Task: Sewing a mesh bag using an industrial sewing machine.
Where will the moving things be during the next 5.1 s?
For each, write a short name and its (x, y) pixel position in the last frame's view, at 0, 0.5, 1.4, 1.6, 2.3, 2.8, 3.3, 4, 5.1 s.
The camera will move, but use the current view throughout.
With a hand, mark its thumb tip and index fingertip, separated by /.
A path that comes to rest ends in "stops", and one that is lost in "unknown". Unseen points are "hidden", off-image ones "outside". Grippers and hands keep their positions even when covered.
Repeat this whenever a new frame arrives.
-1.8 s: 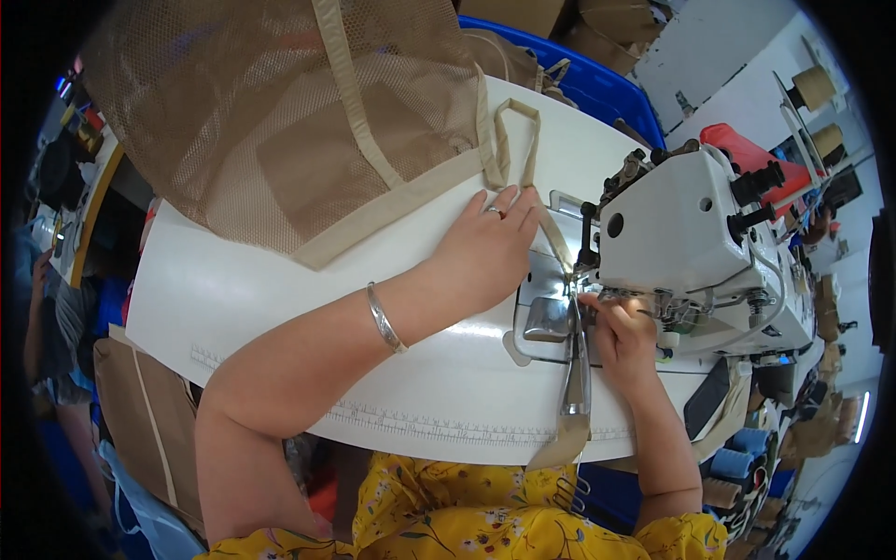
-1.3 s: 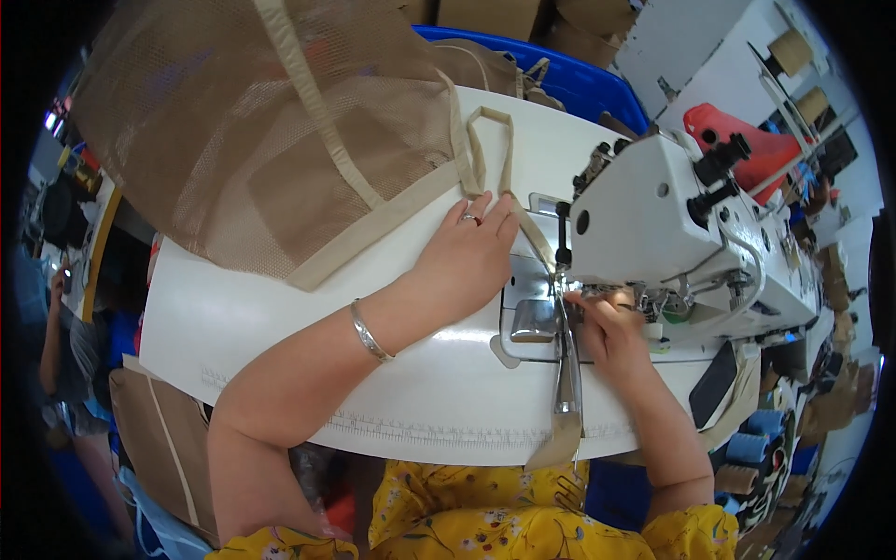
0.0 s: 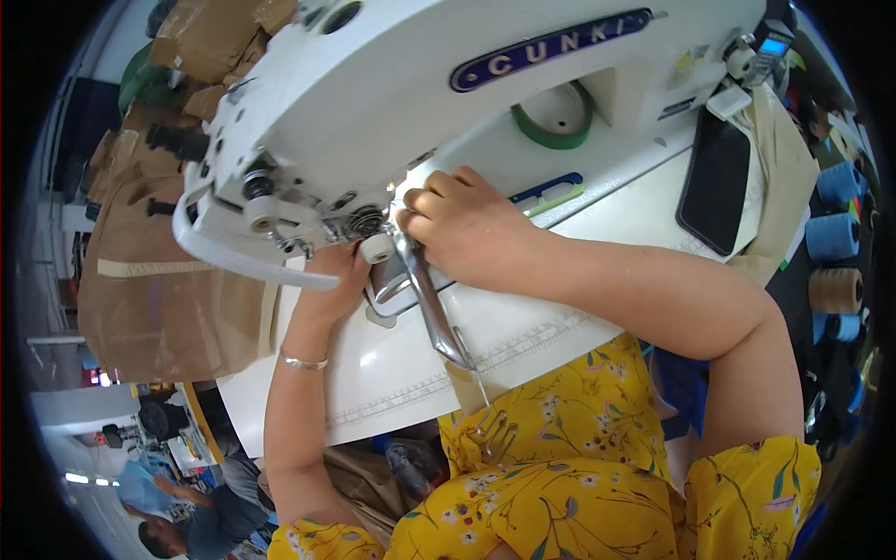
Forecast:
brown mesh bag with beige trim: (171, 294) (171, 294) (153, 313) (123, 374) (183, 299) (219, 156) (131, 362) (116, 396) (206, 407)
left hand: (369, 240)/(371, 243) (382, 224)/(388, 224) (273, 325)/(261, 316) (257, 360)/(243, 347) (249, 338)/(222, 336) (250, 203)/(253, 206) (242, 394)/(191, 396) (229, 437)/(222, 423) (394, 400)/(388, 378)
right hand: (434, 245)/(410, 219) (453, 235)/(437, 217) (472, 217)/(445, 201) (373, 350)/(331, 322) (328, 295)/(291, 288) (320, 233)/(310, 223) (327, 296)/(316, 298) (376, 384)/(333, 345) (419, 349)/(347, 335)

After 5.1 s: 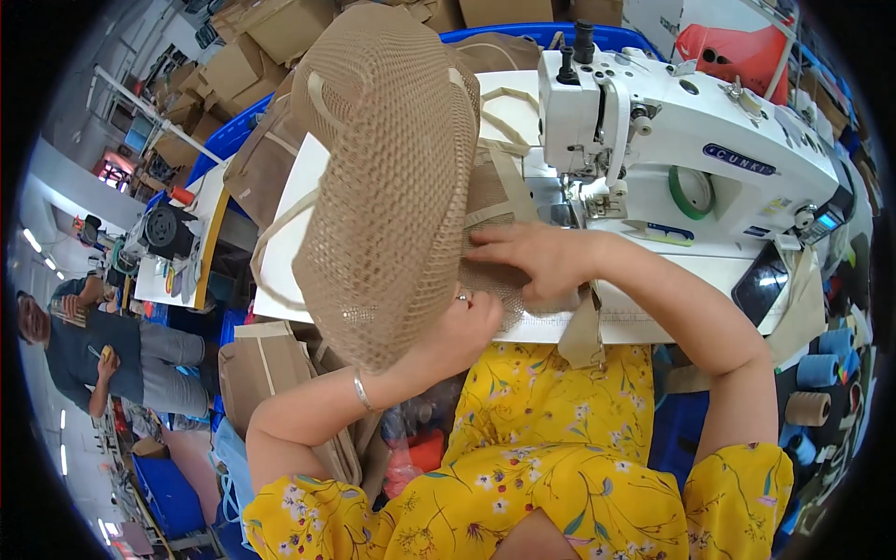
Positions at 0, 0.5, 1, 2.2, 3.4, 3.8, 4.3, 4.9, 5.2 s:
brown mesh bag with beige trim: (392, 196) (388, 201) (409, 186) (423, 138) (469, 172) (475, 170) (470, 166) (450, 170) (477, 171)
left hand: (475, 325)/(481, 303) (479, 301)/(494, 270) (491, 286)/(523, 259) (519, 250)/(543, 220) (548, 244)/(558, 217) (549, 220)/(553, 206) (519, 218)/(523, 201) (511, 219)/(518, 201) (531, 242)/(546, 217)
right hand: (527, 290)/(472, 249) (654, 269)/(636, 208) (702, 248)/(706, 245) (598, 217)/(581, 208) (602, 216)/(587, 205) (620, 225)/(611, 211) (602, 321)/(622, 321) (601, 320)/(610, 320) (625, 287)/(630, 286)

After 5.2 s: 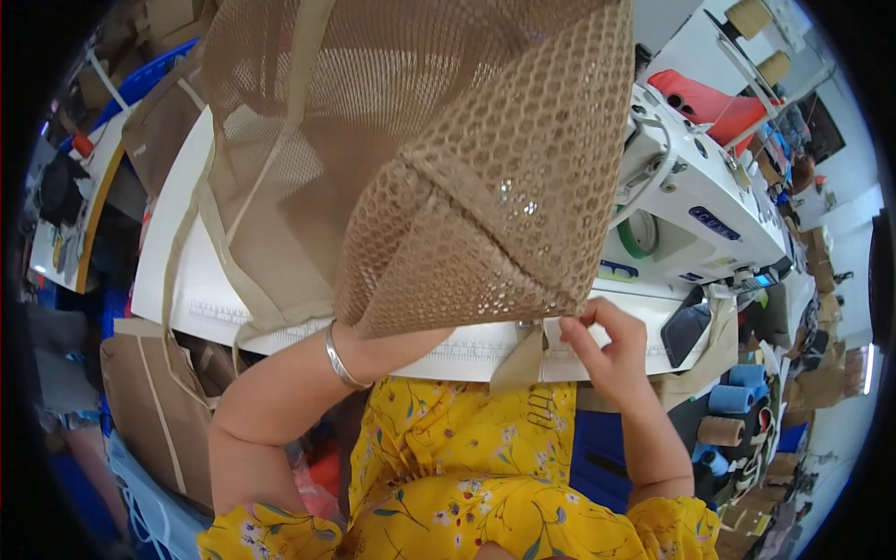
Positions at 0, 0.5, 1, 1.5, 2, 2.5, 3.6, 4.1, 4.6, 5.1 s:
brown mesh bag with beige trim: (413, 168) (356, 127) (338, 124) (353, 128) (355, 130) (355, 129) (325, 171) (335, 167) (342, 157) (352, 155)
beige binding tape: (521, 363) (502, 372) stops
left hand: (464, 263)/(484, 236) (465, 265)/(491, 230) (460, 266)/(507, 225) (470, 269)/(495, 232) (474, 267)/(493, 229) (481, 260)/(496, 230) (474, 299)/(484, 272) (477, 287)/(490, 264) (487, 303)/(489, 272) (414, 368)/(445, 346)
right hand: (564, 326)/(569, 326) (526, 245)/(518, 233) (522, 247)/(511, 239) (523, 250)/(523, 245) (528, 241)/(520, 233) (526, 243)/(521, 237) (523, 248)/(523, 243) (526, 247)/(519, 236) (525, 245)/(517, 234) (531, 244)/(522, 224)

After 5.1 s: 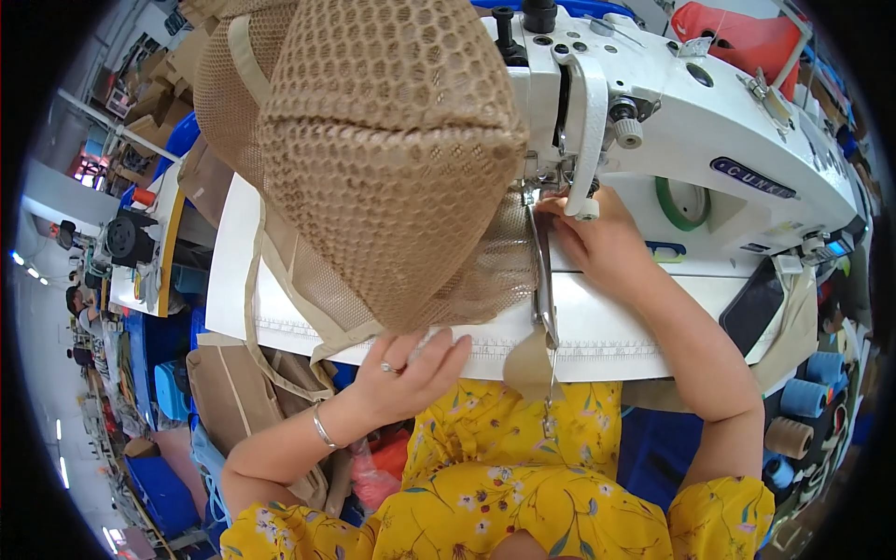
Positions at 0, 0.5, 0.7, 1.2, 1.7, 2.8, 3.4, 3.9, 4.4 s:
brown mesh bag with beige trim: (371, 168) (371, 159) (351, 173) (359, 191) (370, 174) (374, 159) (383, 169) (406, 193) (406, 193)
beige binding tape: (529, 367) (529, 367) (529, 367) (529, 367) (529, 367) (529, 367) (529, 367) (540, 332) (557, 336)
left hand: (441, 363)/(466, 342) (415, 343)/(421, 320) (449, 380)/(465, 352) (475, 365)/(495, 337) (485, 331)/(504, 295) (509, 308)/(529, 271) (510, 285)/(531, 252) (512, 387)/(529, 352) (536, 396)/(544, 380)
right hand: (560, 228)/(546, 208) (482, 343)/(452, 277) (399, 325)/(352, 239) (469, 286)/(451, 253) (574, 244)/(565, 225) (569, 222)/(549, 209) (570, 220)/(548, 204) (573, 218)/(551, 198) (580, 212)/(560, 195)

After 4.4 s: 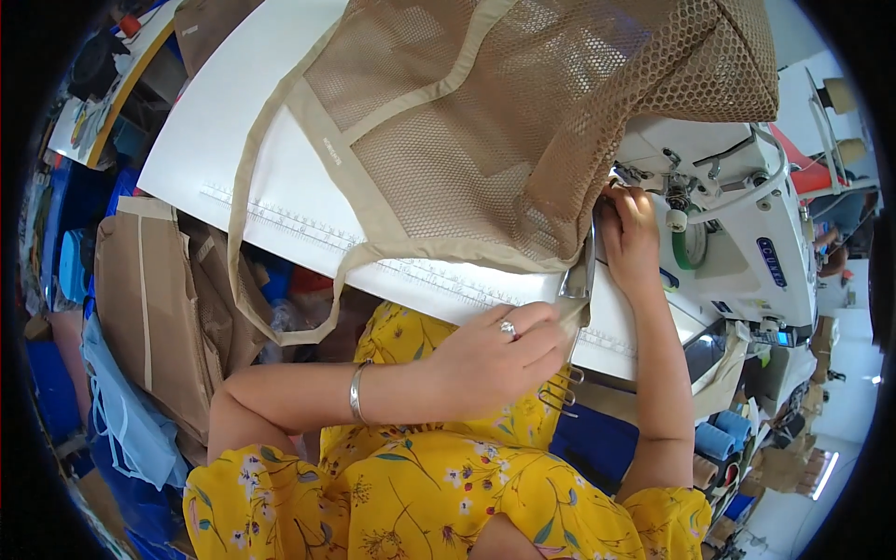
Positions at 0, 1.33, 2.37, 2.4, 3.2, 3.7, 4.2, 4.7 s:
brown mesh bag with beige trim: (497, 126) (497, 126) (500, 79) (495, 73) (478, 46) (497, 35) (457, 67) (468, 61)
beige binding tape: (570, 314) (555, 315) (560, 337) stops
left hand: (531, 367)/(547, 353) (540, 344)/(549, 333) (527, 335)/(560, 299) (531, 315)/(567, 275) (476, 281)/(520, 250) (547, 266)/(599, 247) (514, 273)/(555, 250) (530, 270)/(561, 245)
right hand: (611, 210)/(600, 188) (598, 211)/(590, 191) (599, 215)/(592, 194) (597, 214)/(591, 194) (584, 216)/(587, 196) (585, 216)/(589, 198) stops

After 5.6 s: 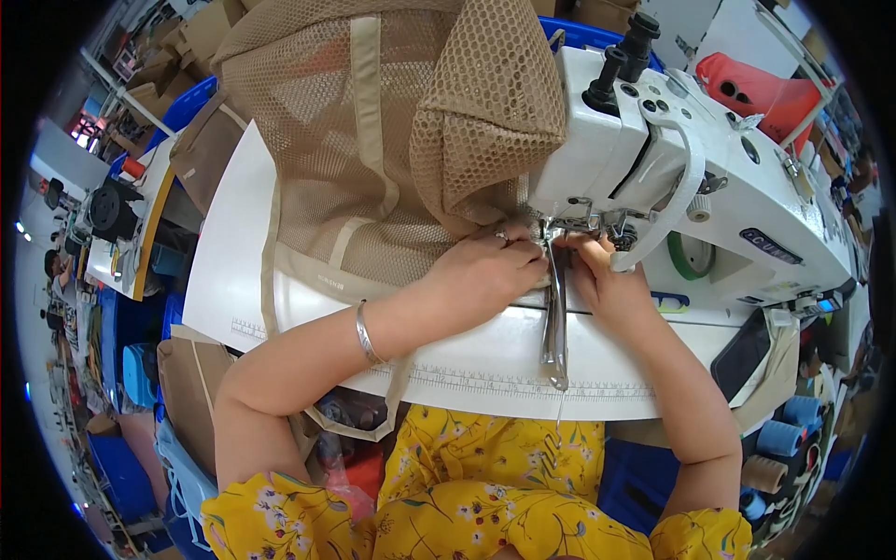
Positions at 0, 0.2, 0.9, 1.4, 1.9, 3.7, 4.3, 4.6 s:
brown mesh bag with beige trim: (392, 140) (395, 133) (406, 125) (422, 117) (423, 114) (195, 210) (232, 251) (215, 264)
left hand: (511, 283)/(539, 263) (510, 274)/(538, 256) (519, 266)/(538, 250) (532, 264)/(538, 253) (537, 259)/(543, 251) (155, 353)/(157, 322) (200, 344)/(207, 320) (202, 345)/(214, 318)
right hand: (574, 269)/(562, 244) (574, 267)/(563, 242) (581, 262)/(567, 242) (585, 257)/(571, 240) (589, 257)/(573, 236) (436, 354)/(356, 346) (454, 389)/(396, 373) (351, 371)/(288, 337)

